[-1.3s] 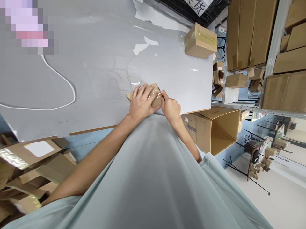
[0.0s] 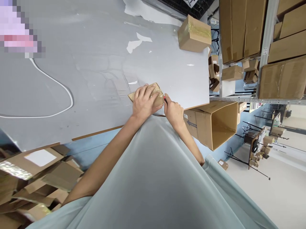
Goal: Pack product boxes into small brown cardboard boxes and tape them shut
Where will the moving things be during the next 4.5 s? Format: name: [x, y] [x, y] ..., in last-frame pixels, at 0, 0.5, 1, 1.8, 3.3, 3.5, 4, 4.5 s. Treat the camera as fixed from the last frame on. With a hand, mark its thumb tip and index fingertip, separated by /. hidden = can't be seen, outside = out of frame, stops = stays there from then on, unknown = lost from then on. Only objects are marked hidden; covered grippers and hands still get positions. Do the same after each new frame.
red and black utility knife: [165, 98] [165, 99] [165, 99] hidden [151, 95] [148, 99] [147, 96] hidden
left hand: [162, 103]/[162, 93] [163, 103]/[161, 93] [162, 103]/[161, 92] [162, 104]/[160, 94] [136, 105]/[127, 92] [137, 104]/[129, 92] [135, 103]/[129, 92] [134, 105]/[127, 92]

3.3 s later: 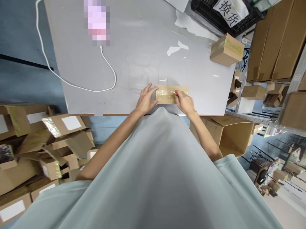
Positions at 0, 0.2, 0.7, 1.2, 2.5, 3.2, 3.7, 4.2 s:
small brown cardboard box: [171, 95] [172, 94] [172, 93] [171, 94] [171, 93] [177, 100] [171, 97] [176, 93]
red and black utility knife: [177, 95] [173, 97] [173, 94] hidden [186, 105] [194, 105] [189, 102] [183, 101]
left hand: [162, 99]/[158, 87] [163, 99]/[159, 87] [162, 98]/[158, 88] [160, 99]/[157, 87] [170, 94]/[172, 82] [174, 98]/[179, 91] [168, 98]/[171, 79] [162, 100]/[165, 85]
right hand: [177, 95]/[175, 93] [164, 97]/[166, 96] [163, 95]/[164, 94] unknown

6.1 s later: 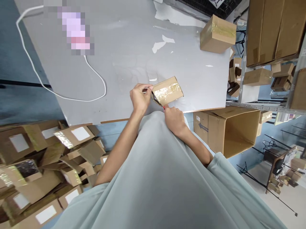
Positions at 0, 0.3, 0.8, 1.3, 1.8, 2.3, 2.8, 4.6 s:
red and black utility knife: [163, 107] [186, 96] [183, 88] [180, 88] [180, 88] [180, 89] [181, 88] [193, 96]
left hand: [150, 88]/[152, 86] [177, 94]/[174, 84] [178, 96]/[176, 85] [178, 95]/[176, 84] [179, 95]/[178, 84] [180, 95]/[179, 84] [181, 95]/[179, 83] [148, 90]/[147, 86]
right hand: [164, 111]/[162, 110] [186, 97]/[183, 92] [181, 90]/[179, 83] [180, 92]/[180, 86] [177, 93]/[181, 87] [179, 92]/[181, 88] [182, 93]/[181, 92] [178, 89]/[177, 87]

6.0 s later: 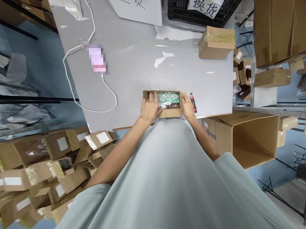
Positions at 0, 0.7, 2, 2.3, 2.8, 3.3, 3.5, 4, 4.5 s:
small brown cardboard box: [166, 105] [165, 105] [164, 106] [160, 103] stops
green and pink product box: [169, 99] [169, 99] [162, 101] [163, 96] [144, 47] outside outside outside [86, 2]
clear bubble wrap piece: [166, 101] [146, 97] [136, 99] stops
left hand: [164, 107]/[158, 95] [134, 102]/[137, 94] [152, 107]/[154, 91] [153, 105]/[152, 86] [129, 77]/[119, 51] [87, 46]/[127, 45] [95, 42]/[133, 43] [34, 39]/outside unknown
right hand: [182, 103]/[178, 98] [178, 100]/[173, 95] [176, 102]/[171, 95] [183, 97]/[175, 87] [169, 14]/outside unknown

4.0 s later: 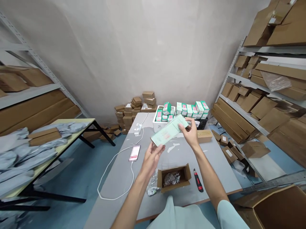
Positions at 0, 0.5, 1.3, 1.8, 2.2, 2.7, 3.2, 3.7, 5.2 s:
green and pink product box: [169, 131] [165, 136] [160, 139] [165, 141] [163, 137] [164, 137] [162, 142] [162, 138] [168, 140]
left hand: [161, 143]/[159, 137] [161, 135]/[157, 125] [153, 127]/[150, 124] [155, 127]/[154, 123] [157, 128]/[151, 124] [159, 128]/[153, 124] [151, 129]/[154, 127] [156, 129]/[151, 126] [163, 134]/[161, 127]
right hand: [179, 124]/[184, 121] [170, 140]/[165, 144] [163, 154]/[169, 146] [173, 149]/[170, 148] [173, 148]/[176, 142] [166, 152]/[171, 144] [171, 152]/[169, 151] [168, 153]/[173, 144] [170, 155]/[174, 146]

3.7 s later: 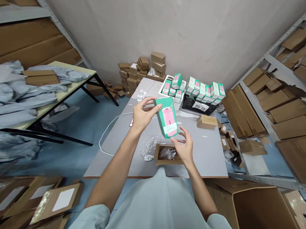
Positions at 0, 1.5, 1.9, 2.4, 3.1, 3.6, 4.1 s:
green and pink product box: [167, 118] [174, 122] [182, 126] [179, 118] [203, 111] [208, 86] [208, 88]
left hand: [163, 106]/[157, 100] [170, 114]/[169, 105] [165, 125]/[164, 125] [175, 109]/[172, 110] [199, 119]/[194, 116] [206, 92]/[204, 90] [193, 123]/[192, 122]
right hand: [171, 137]/[178, 127] [173, 138]/[178, 128] [194, 128]/[194, 124] [182, 134]/[186, 122] [206, 119]/[201, 116] [210, 91]/[208, 92] [199, 119]/[197, 120]

